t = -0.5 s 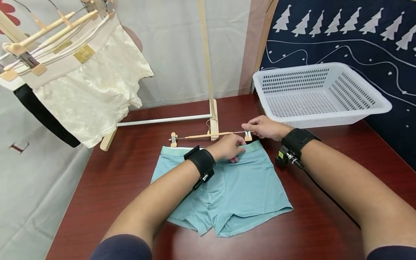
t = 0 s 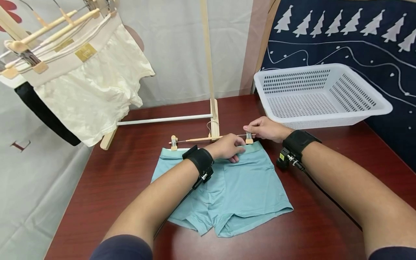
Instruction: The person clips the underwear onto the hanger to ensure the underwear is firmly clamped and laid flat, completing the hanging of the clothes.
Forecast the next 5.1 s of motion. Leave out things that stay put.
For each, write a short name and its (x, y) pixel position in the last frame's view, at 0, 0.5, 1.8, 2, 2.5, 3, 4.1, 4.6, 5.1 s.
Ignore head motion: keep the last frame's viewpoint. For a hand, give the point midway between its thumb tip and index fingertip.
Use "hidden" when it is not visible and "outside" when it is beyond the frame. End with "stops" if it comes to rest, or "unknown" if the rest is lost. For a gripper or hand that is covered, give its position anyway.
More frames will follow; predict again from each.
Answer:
wooden clip hanger: (210, 138) (209, 139) (207, 141) (204, 141) (201, 142) (204, 139) (203, 138) (202, 142) (198, 139)
teal boxer briefs: (217, 188) (217, 188) (209, 189) (209, 189) (206, 188) (207, 189) (204, 186) (205, 187) (210, 187)
left hand: (248, 151) (247, 149) (175, 136) (168, 144) (166, 150) (168, 148) (165, 143) stops
right hand: (251, 132) (250, 134) (233, 140) (206, 137) (176, 139) (171, 134) (168, 134) (166, 140) (194, 112)

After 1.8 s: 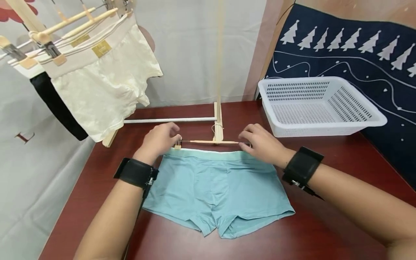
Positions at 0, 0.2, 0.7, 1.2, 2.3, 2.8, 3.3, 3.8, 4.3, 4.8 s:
wooden clip hanger: (214, 142) (211, 142) (207, 144) (210, 141) (210, 140) (209, 143) (207, 140) (211, 142) (212, 143) (189, 137)
teal boxer briefs: (215, 189) (215, 189) (212, 189) (212, 190) (210, 187) (210, 188) (214, 189) (216, 190) (216, 191) (204, 186)
left hand: (182, 137) (174, 144) (172, 150) (174, 149) (172, 144) (171, 146) (170, 146) (185, 139) (191, 148) (168, 144)
right hand: (239, 142) (213, 139) (182, 140) (177, 135) (175, 134) (173, 140) (204, 114) (225, 64) (219, 70) (220, 67)

